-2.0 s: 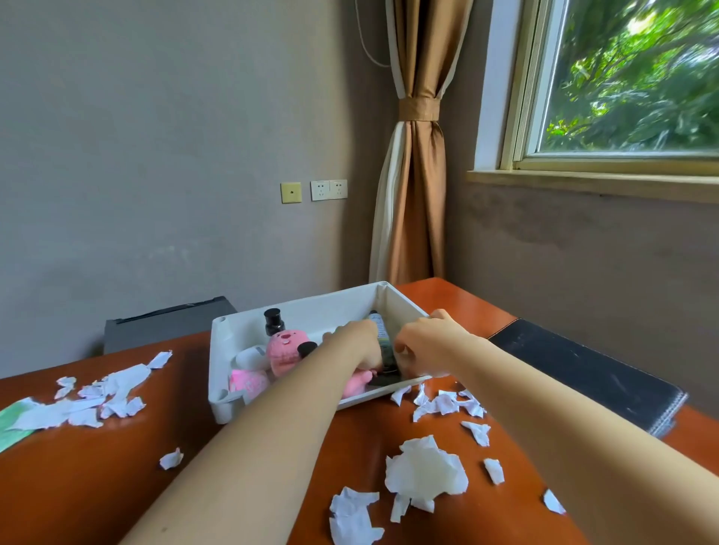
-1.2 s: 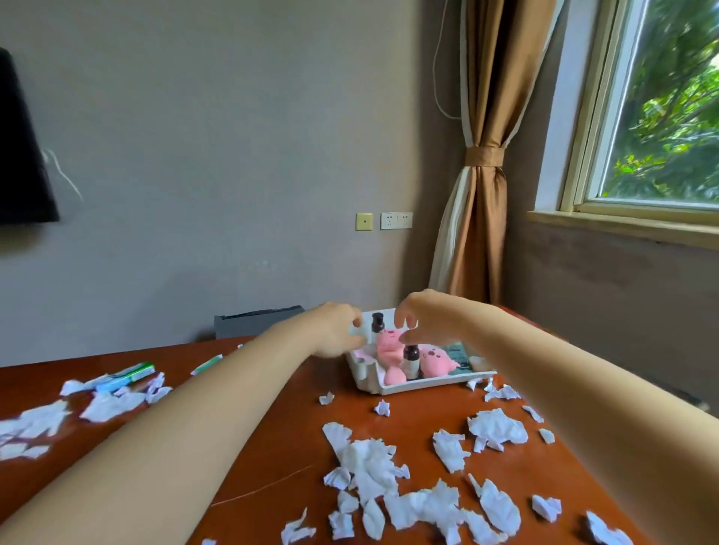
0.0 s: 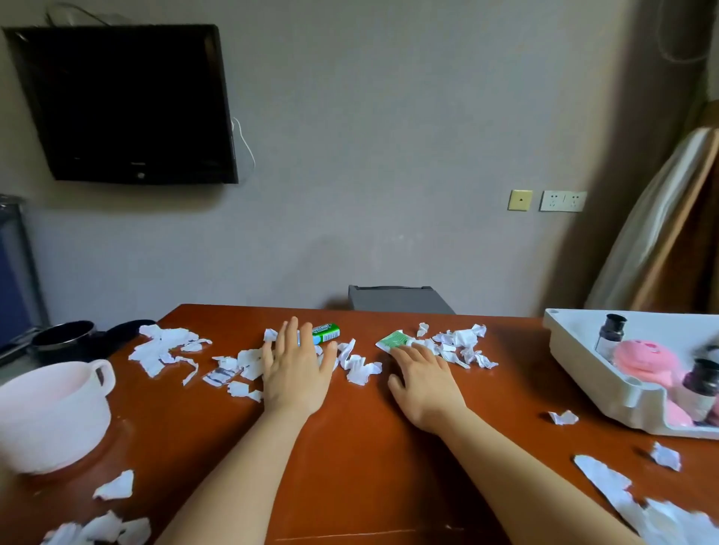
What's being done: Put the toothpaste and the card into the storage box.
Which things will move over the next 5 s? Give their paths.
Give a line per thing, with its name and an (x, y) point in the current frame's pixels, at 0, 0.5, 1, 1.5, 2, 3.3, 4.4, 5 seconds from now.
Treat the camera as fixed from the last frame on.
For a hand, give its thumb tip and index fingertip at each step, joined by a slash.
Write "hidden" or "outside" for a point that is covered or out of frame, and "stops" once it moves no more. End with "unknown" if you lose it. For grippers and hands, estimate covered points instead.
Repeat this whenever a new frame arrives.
green and blue toothpaste pack: (321, 335) (332, 340) (344, 349) (338, 359) (345, 367) (525, 313) (686, 326) (652, 355)
green card packet: (393, 342) (389, 359) (396, 367) (397, 359) (398, 359) (572, 319) outside (677, 364)
left hand: (333, 339)/(308, 317) (333, 340)/(323, 335) (345, 349)/(346, 328) (337, 350)/(333, 328) (359, 358)/(328, 347) (539, 283)/(524, 276) (692, 302)/(695, 293) (651, 347)/(646, 331)
right hand: (388, 368)/(388, 340) (397, 366)/(387, 353) (397, 370)/(400, 343) (398, 359)/(407, 342) (409, 367)/(403, 357) (605, 300)/(605, 269) outside outside/(691, 350)

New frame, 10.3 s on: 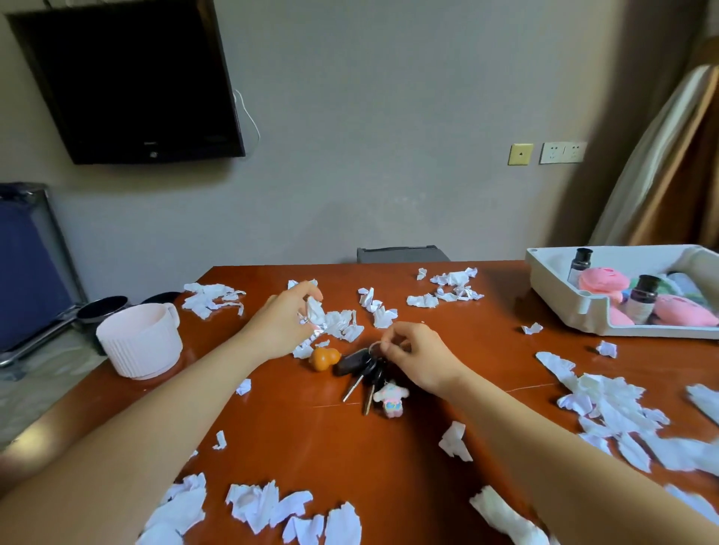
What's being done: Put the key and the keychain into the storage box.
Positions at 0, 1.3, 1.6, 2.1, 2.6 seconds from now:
keys with gourd and charm keychain: (362, 369) (700, 266) outside outside (702, 286)
small silver printed sachet: (306, 318) (593, 307) (655, 253) (662, 260) (646, 290)
left hand: (311, 323)/(320, 297) (566, 269)/(601, 285) (643, 215)/(661, 228) (638, 237)/(662, 242) (638, 269)/(646, 267)
right hand: (382, 341)/(380, 350) outside/(717, 208) outside outside (716, 252)/(709, 250)

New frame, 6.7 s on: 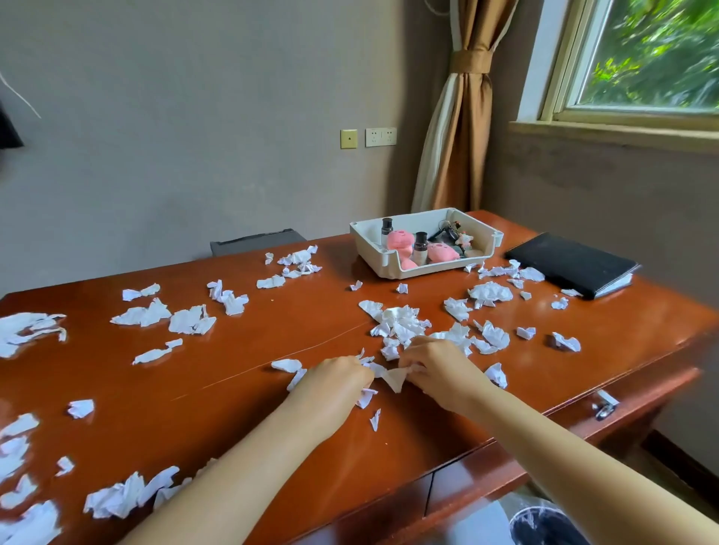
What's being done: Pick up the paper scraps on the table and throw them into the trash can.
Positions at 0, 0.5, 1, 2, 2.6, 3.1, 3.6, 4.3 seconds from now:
small bunch of white paper scraps: (366, 382) (362, 378) (475, 368) (598, 536) outside outside stops
small bunch of white paper scraps: (394, 378) (398, 364) (507, 345) outside outside outside stops
left hand: (358, 382)/(356, 371) (361, 359)/(357, 357) (493, 357)/(489, 370) (589, 514)/(595, 525) outside/(586, 541) (627, 512)/(623, 496) (557, 394)/(558, 372) (451, 332)/(414, 300)
right hand: (407, 369)/(395, 364) (414, 357)/(401, 347) (520, 351)/(513, 342) outside outside/(611, 544) (651, 490)/(635, 470) (614, 407)/(594, 382) (495, 350)/(500, 312)

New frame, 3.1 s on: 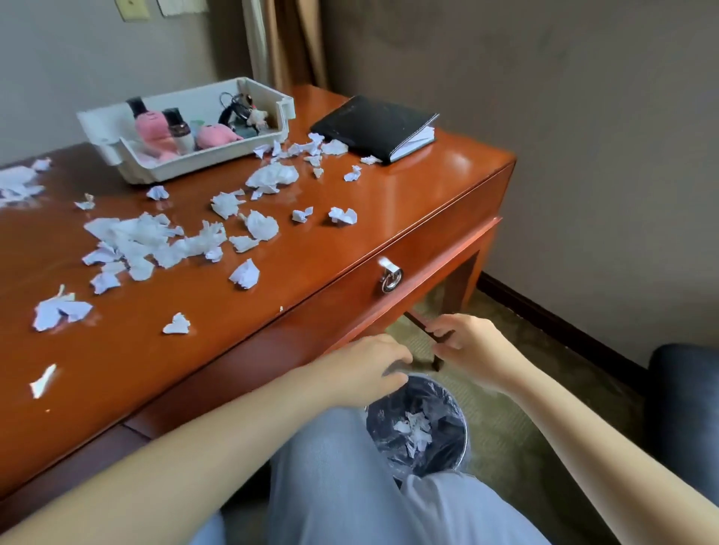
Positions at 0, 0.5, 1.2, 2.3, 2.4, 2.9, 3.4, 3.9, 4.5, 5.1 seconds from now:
large bunch of white paper scraps: (135, 238) (135, 238) (135, 238) (188, 248) (188, 249) (190, 245) (169, 228) (151, 176) (310, 177) (451, 314)
bunch of torn white paper scraps: (258, 226) (258, 226) (258, 226) (246, 206) (245, 208) (241, 211) (224, 195) (221, 129) (354, 150) (471, 303)
left hand: (405, 373)/(411, 356) (286, 280)/(299, 252) (184, 235)/(133, 201) (161, 232)/(167, 207) (154, 233)/(166, 216) (149, 255)/(158, 236) (128, 210)/(139, 205) (112, 150)/(124, 146) (290, 156)/(304, 148) (440, 288)/(453, 288)
right hand: (432, 343)/(424, 329) (355, 277)/(344, 253) (252, 244)/(264, 196) (244, 207)/(237, 186) (244, 209)/(239, 193) (248, 207)/(247, 197) (237, 189)/(241, 186) (233, 131)/(238, 122) (372, 157)/(379, 167) (471, 312)/(485, 317)

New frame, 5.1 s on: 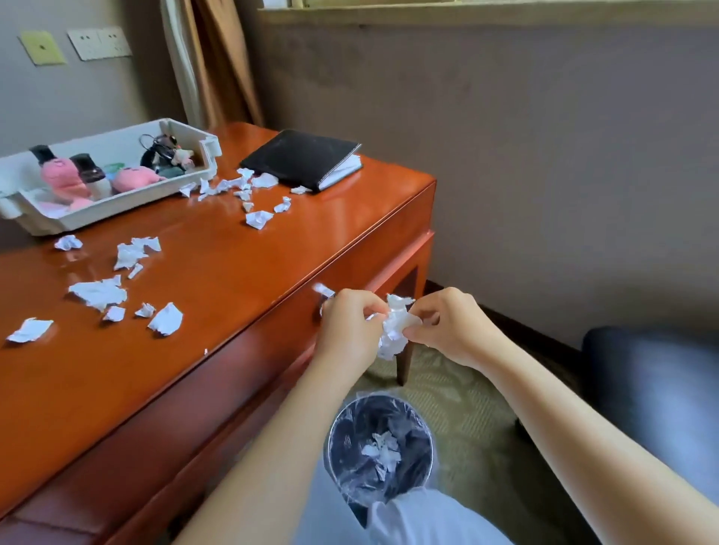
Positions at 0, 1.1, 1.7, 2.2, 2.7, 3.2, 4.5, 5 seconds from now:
large bunch of white paper scraps: (388, 331) (385, 441) (372, 463) (372, 463) hidden hidden hidden hidden
bunch of torn white paper scraps: (403, 319) (392, 434) (382, 463) (382, 463) hidden hidden hidden hidden
handful of white paper scraps: (100, 293) (100, 293) (100, 293) (100, 293) (130, 269) (155, 249) (153, 239) hidden
handful of crumpled paper scraps: (258, 219) (258, 219) (258, 219) (258, 219) (258, 219) (274, 210) (187, 230) (201, 230)
left hand: (376, 308)/(388, 306) (376, 416)/(383, 410) (377, 384)/(376, 379) (246, 297)/(268, 285) (176, 280)/(134, 238) (156, 240)/(145, 215) (143, 232)/(151, 222) unknown
right hand: (407, 327)/(421, 330) (396, 429)/(393, 417) (390, 368)/(380, 362) (307, 289)/(294, 284) (243, 252)/(255, 241) (256, 205)/(287, 188) (177, 229)/(172, 223) (193, 246)/(175, 222)

